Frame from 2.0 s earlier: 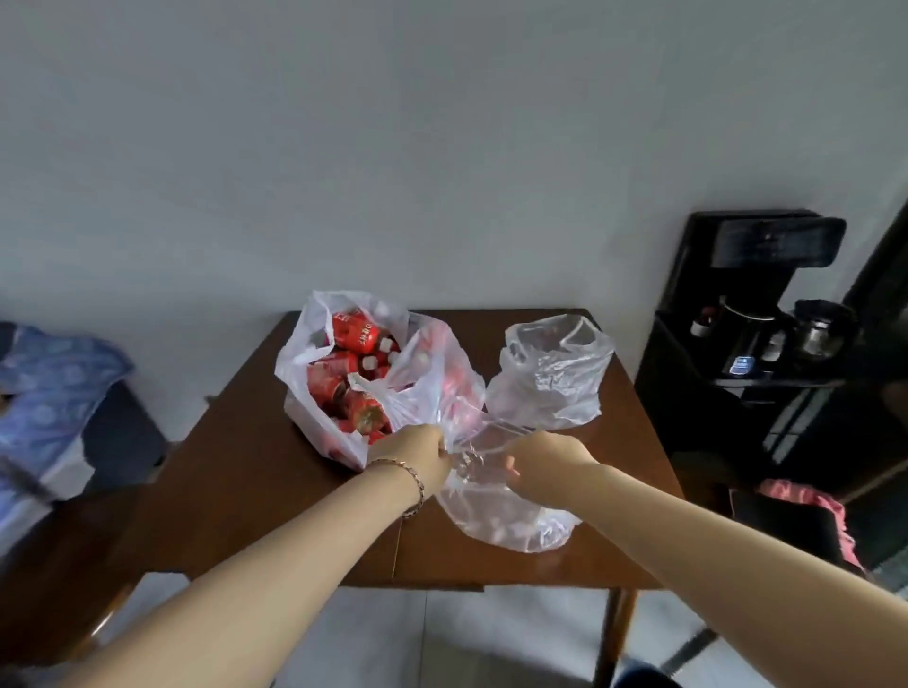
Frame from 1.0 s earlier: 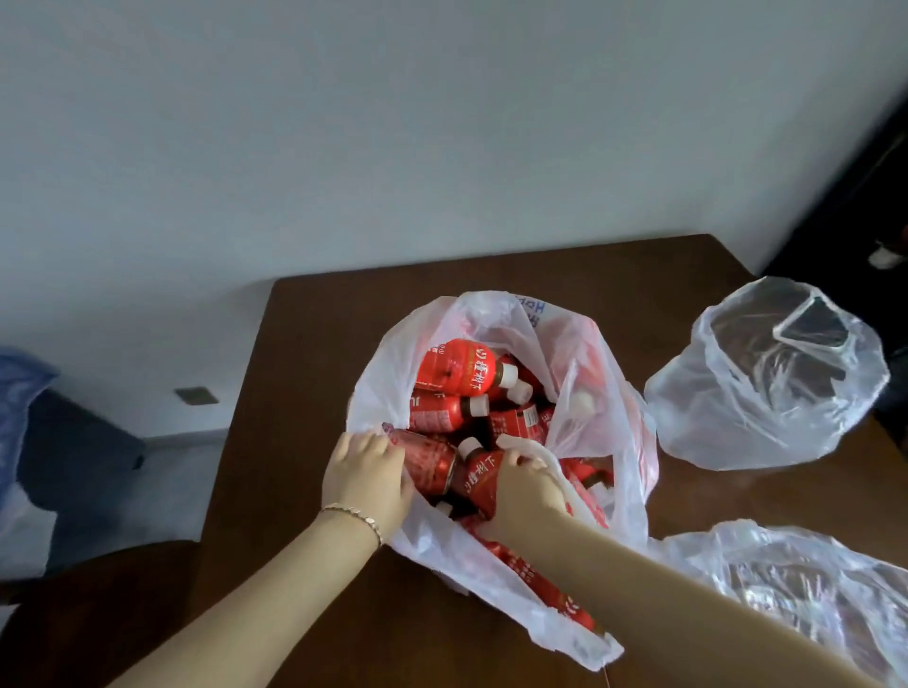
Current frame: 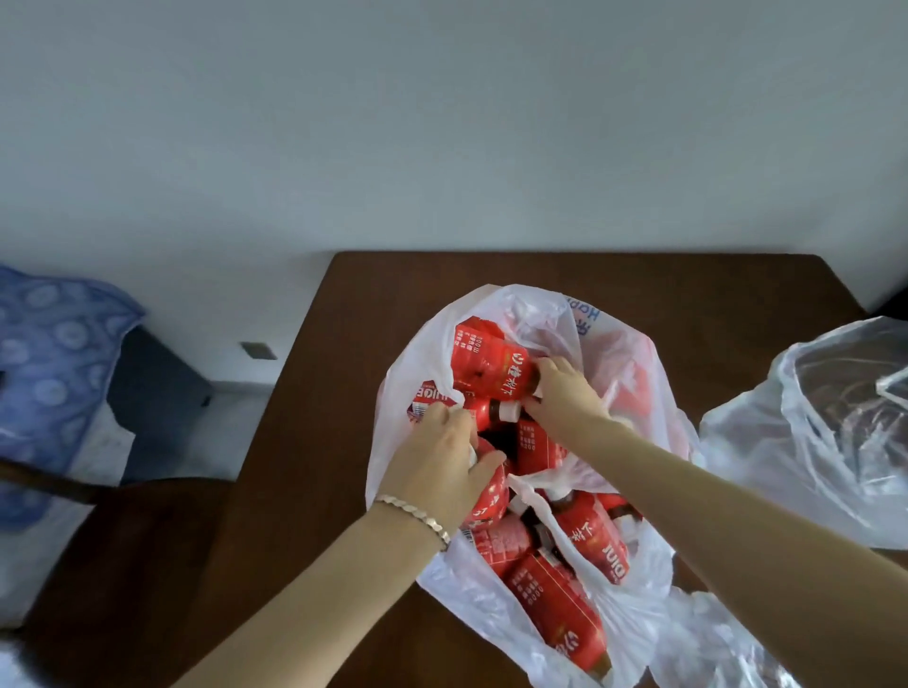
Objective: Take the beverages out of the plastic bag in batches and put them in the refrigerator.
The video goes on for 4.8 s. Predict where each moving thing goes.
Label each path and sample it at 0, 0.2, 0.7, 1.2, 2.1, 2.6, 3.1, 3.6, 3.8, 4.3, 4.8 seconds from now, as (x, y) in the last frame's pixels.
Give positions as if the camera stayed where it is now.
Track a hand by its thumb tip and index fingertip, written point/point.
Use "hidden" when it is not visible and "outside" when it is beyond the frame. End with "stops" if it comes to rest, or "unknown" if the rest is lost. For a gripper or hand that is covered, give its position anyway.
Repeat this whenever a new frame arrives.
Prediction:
red juice bottle with white cap: (487, 489) (486, 497) (467, 570) (452, 579) (454, 583) (450, 561) outside hidden hidden hidden hidden
red juice bottle with white cap: (497, 369) (495, 382) (511, 508) (527, 506) (527, 505) (552, 481) hidden hidden hidden hidden hidden
red juice bottle with white cap: hidden hidden (527, 383) (527, 383) (641, 425) (726, 596) hidden hidden hidden hidden hidden
left hand: (505, 435)/(477, 432) (490, 433)/(470, 438) (544, 543)/(508, 466) (535, 497)/(536, 446) (531, 503)/(505, 462) (575, 463)/(526, 439) unknown
right hand: (525, 397)/(531, 359) (510, 408)/(519, 377) (487, 504)/(506, 482) (547, 470)/(527, 452) (620, 412)/(652, 397) (693, 550)/(735, 532) unknown

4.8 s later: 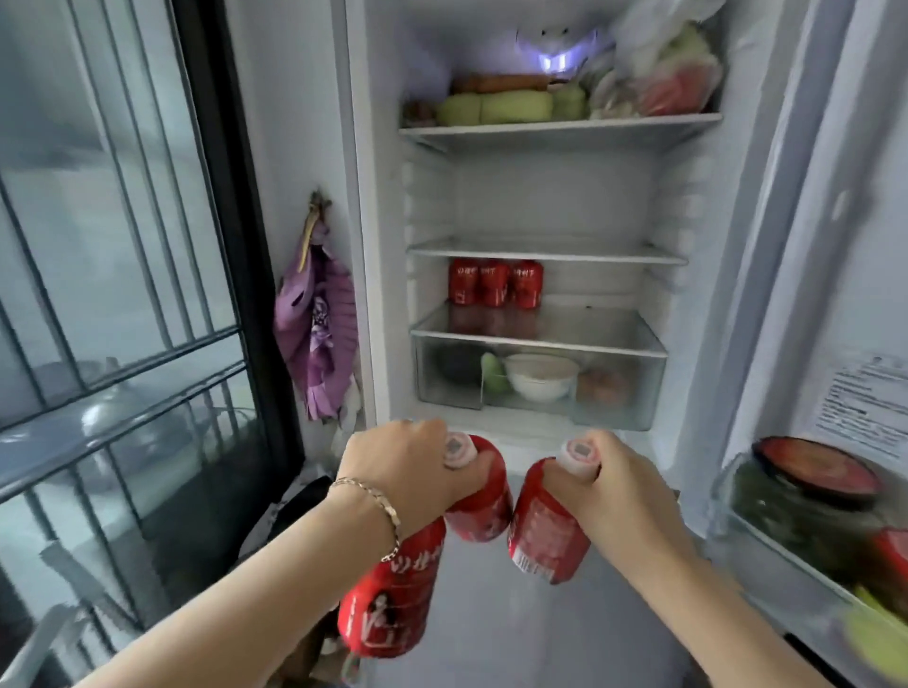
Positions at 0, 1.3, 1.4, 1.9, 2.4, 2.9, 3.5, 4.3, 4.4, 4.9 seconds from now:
red juice bottle with white cap: (390, 589) (451, 332) (452, 331) (452, 333) (454, 334) (454, 336) (467, 349) (467, 349) (465, 348) (473, 346)
red juice bottle with white cap: (477, 489) (495, 291) (496, 291) (496, 293) (497, 291) (494, 291) (586, 303) (585, 286) stops
red juice bottle with white cap: (553, 518) (578, 308) (590, 310) (564, 308) (555, 290) stops
left hand: (494, 441)/(437, 454) (509, 268)/(483, 279) (509, 268)/(482, 278) (506, 269)/(478, 280) (507, 268)/(479, 279) (505, 266)/(480, 277) (500, 280)/(491, 264) (496, 278)/(492, 260) (496, 278)/(492, 259) (495, 280)/(493, 269)
right hand: (545, 456)/(571, 469) (563, 290)/(593, 287) (582, 284)/(611, 288) (541, 297)/(579, 273) (557, 296)/(572, 292) (479, 318)/(494, 268) (570, 313)/(612, 284) (576, 292)/(610, 288) (580, 302)/(606, 289) (465, 344)/(464, 305)

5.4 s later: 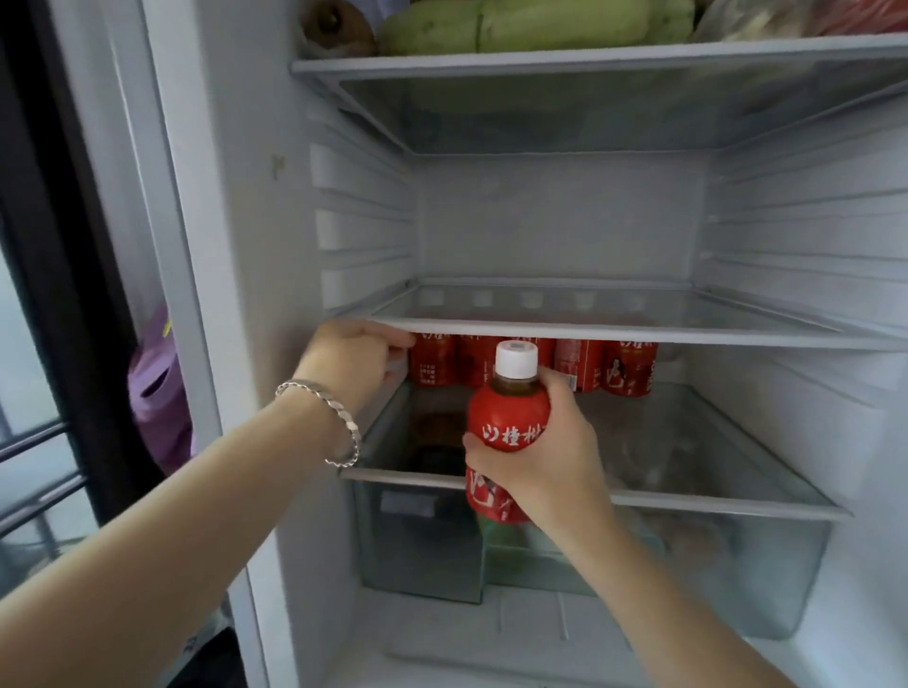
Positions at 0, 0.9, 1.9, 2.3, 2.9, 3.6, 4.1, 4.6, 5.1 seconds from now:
red juice bottle with white cap: (508, 437) (423, 366) hidden hidden hidden hidden hidden hidden hidden
left hand: (381, 356)/(415, 346) (363, 392)/(400, 338) unknown
right hand: (455, 440)/(510, 363) (421, 389)/(442, 372) unknown

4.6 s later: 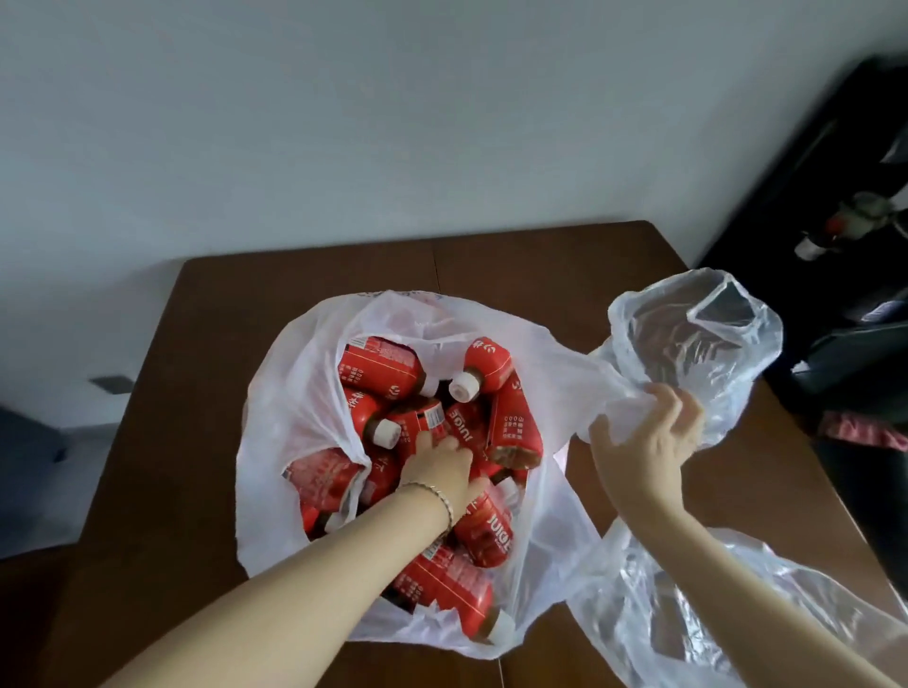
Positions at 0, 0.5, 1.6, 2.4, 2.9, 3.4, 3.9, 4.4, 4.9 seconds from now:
white plastic shopping bag: (426, 468) (405, 484) stops
red juice bottle with white cap: (480, 522) (468, 522) (368, 564) (344, 591) (328, 609) outside outside outside outside
red juice bottle with white cap: hidden hidden (448, 520) (440, 590) (461, 618) (464, 602) (419, 525) (376, 515) outside
red juice bottle with white cap: (447, 584) (447, 584) (447, 584) (447, 584) (447, 584) (447, 584) (448, 585) (464, 623) outside
left hand: (485, 471)/(467, 452) (467, 472)/(443, 480) (401, 514)/(380, 489) (432, 572)/(423, 539) (491, 618)/(468, 519) (482, 585)/(474, 509) (439, 515)/(399, 439) (407, 521)/(385, 442) outside
right hand: (602, 414)/(645, 378) (472, 466)/(488, 481) (426, 516)/(434, 500) (413, 588)/(423, 566) (469, 560)/(455, 550) (531, 580)/(506, 574) (467, 641)/(479, 583) (441, 608)/(469, 573) outside

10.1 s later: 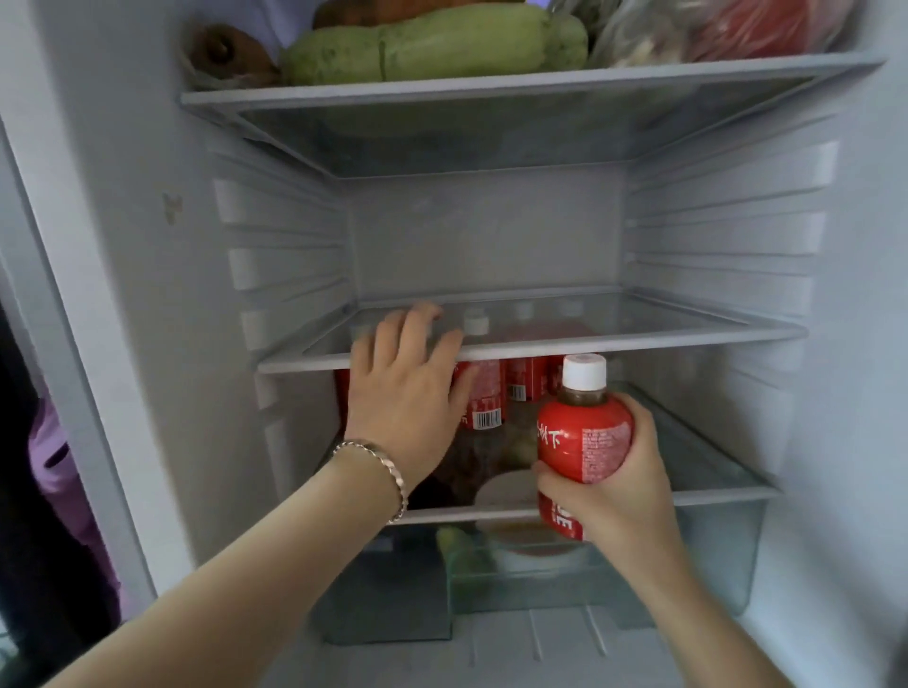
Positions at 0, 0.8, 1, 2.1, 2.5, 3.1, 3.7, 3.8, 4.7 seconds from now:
red juice bottle with white cap: (582, 451) (527, 371) (520, 365) hidden hidden hidden hidden hidden hidden
left hand: (465, 361)/(444, 340) (428, 404)/(446, 350) (449, 377)/(449, 338) unknown
right hand: (523, 473)/(593, 388) (514, 408)/(575, 378) (534, 444)/(534, 422) unknown

